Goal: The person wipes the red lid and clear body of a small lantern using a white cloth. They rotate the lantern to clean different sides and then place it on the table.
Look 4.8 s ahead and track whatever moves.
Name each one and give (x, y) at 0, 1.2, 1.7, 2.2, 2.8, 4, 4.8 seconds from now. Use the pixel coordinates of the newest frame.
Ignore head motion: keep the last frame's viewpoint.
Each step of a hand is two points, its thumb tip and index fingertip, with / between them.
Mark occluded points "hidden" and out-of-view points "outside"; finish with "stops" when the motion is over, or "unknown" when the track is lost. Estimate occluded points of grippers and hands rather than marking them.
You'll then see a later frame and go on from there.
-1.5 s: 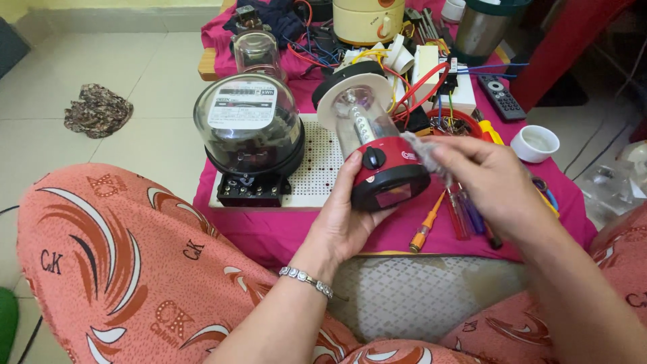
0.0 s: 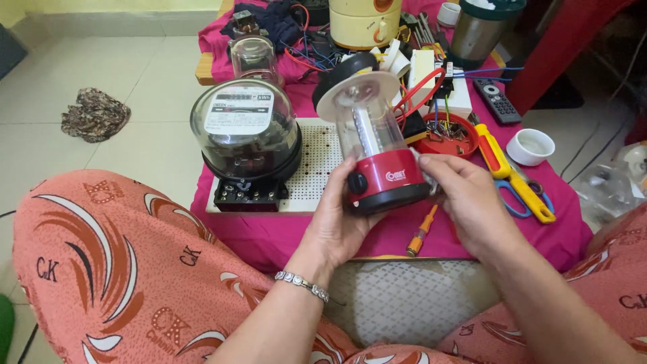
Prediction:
red lantern with clear body and black handle: (371, 136) (358, 135) (373, 134) (372, 138) (363, 139) (363, 141) (379, 140)
crumpled white cloth: (425, 170) (422, 177) (430, 185) (420, 173) (408, 158) (404, 153) (408, 158)
left hand: (350, 148)/(372, 155) (351, 155)/(347, 138) (358, 158)/(367, 145) (344, 153)/(367, 155) (333, 153)/(363, 157) (348, 158)/(367, 148) (365, 150)/(359, 136)
right hand: (420, 157)/(416, 153) (421, 176)/(414, 168) (424, 163)/(414, 158) (419, 158)/(412, 169) (413, 159)/(404, 149) (413, 163)/(401, 140) (428, 154)/(414, 146)

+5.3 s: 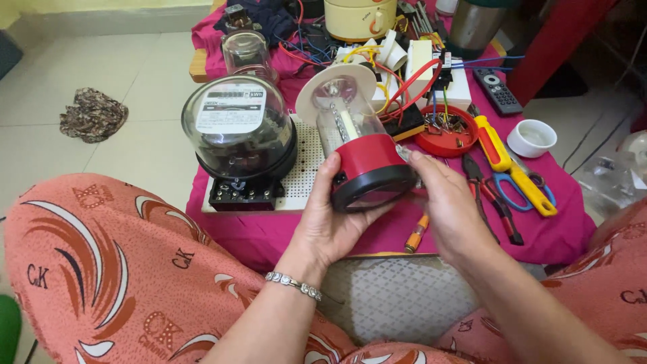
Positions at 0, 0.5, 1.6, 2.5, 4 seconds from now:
red lantern with clear body and black handle: (354, 139) (342, 134) (370, 138) (378, 153) (360, 143)
crumpled white cloth: (404, 155) (405, 175) hidden (435, 186) (417, 162)
left hand: (330, 150)/(362, 157) (326, 147)/(350, 152) (365, 164)/(357, 132) (388, 172)/(364, 139) (353, 162)/(352, 138)
right hand: (407, 152)/(392, 148) (407, 165)/(399, 189) (412, 154)/(397, 161) (423, 160)/(421, 169) (426, 161)/(412, 152)

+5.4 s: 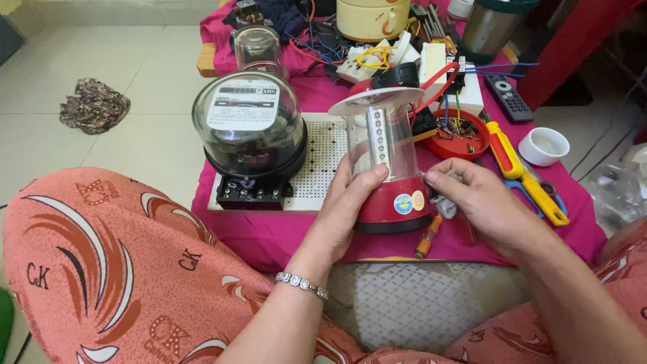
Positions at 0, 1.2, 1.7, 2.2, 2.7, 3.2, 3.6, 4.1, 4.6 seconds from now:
red lantern with clear body and black handle: (385, 152) (364, 149) (366, 146) (368, 147) (365, 149) (363, 138) (350, 97) (327, 59) (315, 40)
crumpled white cloth: (443, 197) (452, 169) (417, 176) (418, 180) (429, 170) (402, 209) (411, 192) (437, 165) (428, 155)
left hand: (377, 172)/(376, 144) (322, 146)/(388, 154) (342, 149)/(387, 147) (356, 153)/(386, 152) (362, 157)/(387, 151) (391, 157)/(339, 138) (408, 149)/(334, 111) (374, 85)/(306, 77) (346, 72)/(292, 59)
right hand: (433, 176)/(426, 184) (478, 151)/(458, 146) (413, 185)/(421, 168) (426, 177)/(435, 165) (434, 168)/(443, 156) (406, 206)/(403, 203) (418, 188)/(406, 187) (444, 160)/(435, 161) (442, 151)/(426, 152)

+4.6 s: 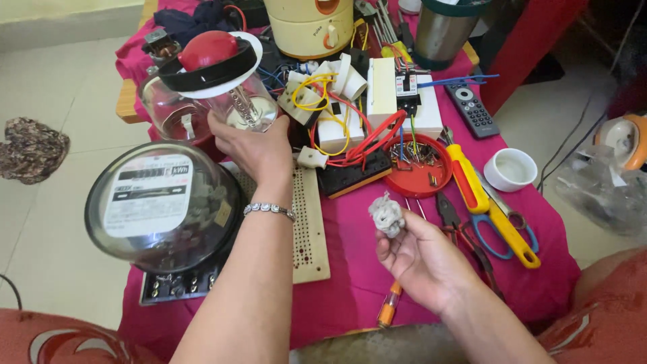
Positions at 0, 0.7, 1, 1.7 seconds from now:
red lantern with clear body and black handle: (233, 93) (241, 102) (241, 108) (241, 108)
crumpled white cloth: (386, 215) (383, 219) (387, 221) (432, 228)
left hand: (282, 118)/(212, 113) (278, 136)/(211, 117) (301, 188)/(290, 173) (357, 203)/(341, 175)
right hand: (401, 211)/(384, 210) (398, 215)/(380, 214) (402, 217)/(386, 215) (449, 225)/(432, 222)

